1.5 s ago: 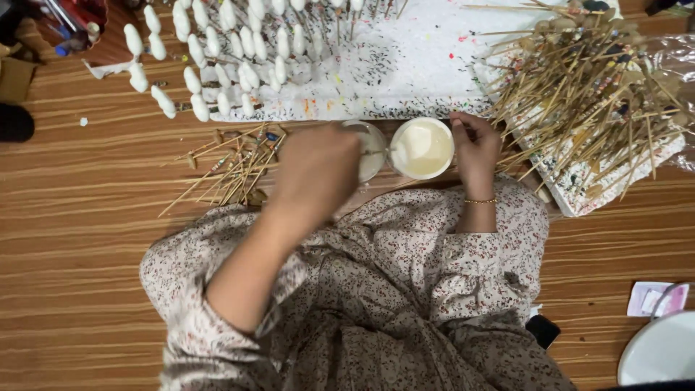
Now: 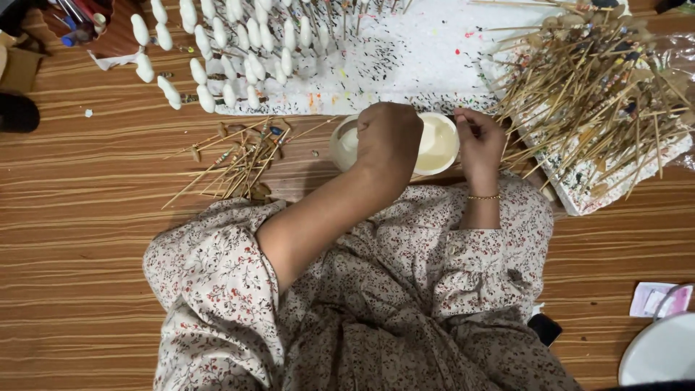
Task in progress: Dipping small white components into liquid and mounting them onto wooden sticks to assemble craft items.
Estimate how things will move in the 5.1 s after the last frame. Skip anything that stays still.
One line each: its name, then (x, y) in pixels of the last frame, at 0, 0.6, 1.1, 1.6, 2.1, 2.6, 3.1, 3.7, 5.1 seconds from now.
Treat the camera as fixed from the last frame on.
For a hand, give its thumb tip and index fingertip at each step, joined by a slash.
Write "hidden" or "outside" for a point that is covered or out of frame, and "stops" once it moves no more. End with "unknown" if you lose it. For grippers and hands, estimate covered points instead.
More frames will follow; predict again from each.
wooden stick with white bulb tip: hidden hidden hidden (342, 174) (343, 175) (345, 173) (341, 174) (341, 175) (364, 204)
left hand: (369, 134)/(386, 141) (357, 140)/(368, 148) (360, 140)/(365, 147) (338, 189)/(335, 177) (341, 186)/(338, 176) (343, 186)/(339, 176) (337, 185)/(337, 174) (336, 184)/(336, 180) (359, 196)/(358, 193)

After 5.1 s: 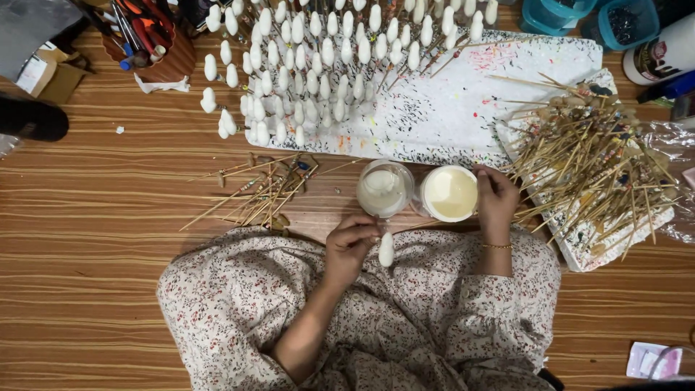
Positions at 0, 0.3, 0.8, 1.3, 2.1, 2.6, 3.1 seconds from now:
wooden stick with white bulb tip: (386, 243) (390, 249) (372, 212) (362, 208) (234, 180) (240, 175) (242, 173)
left hand: (380, 236)/(381, 233) (387, 241)/(388, 238) (365, 229)/(372, 222) (356, 224)/(359, 217) (245, 178)/(243, 163) (250, 178)/(240, 154) (248, 170)/(240, 151)
right hand: (482, 174)/(476, 167) (483, 173)/(477, 166) (484, 174)/(478, 167) (483, 172)/(478, 166) (506, 178)/(502, 170) stops

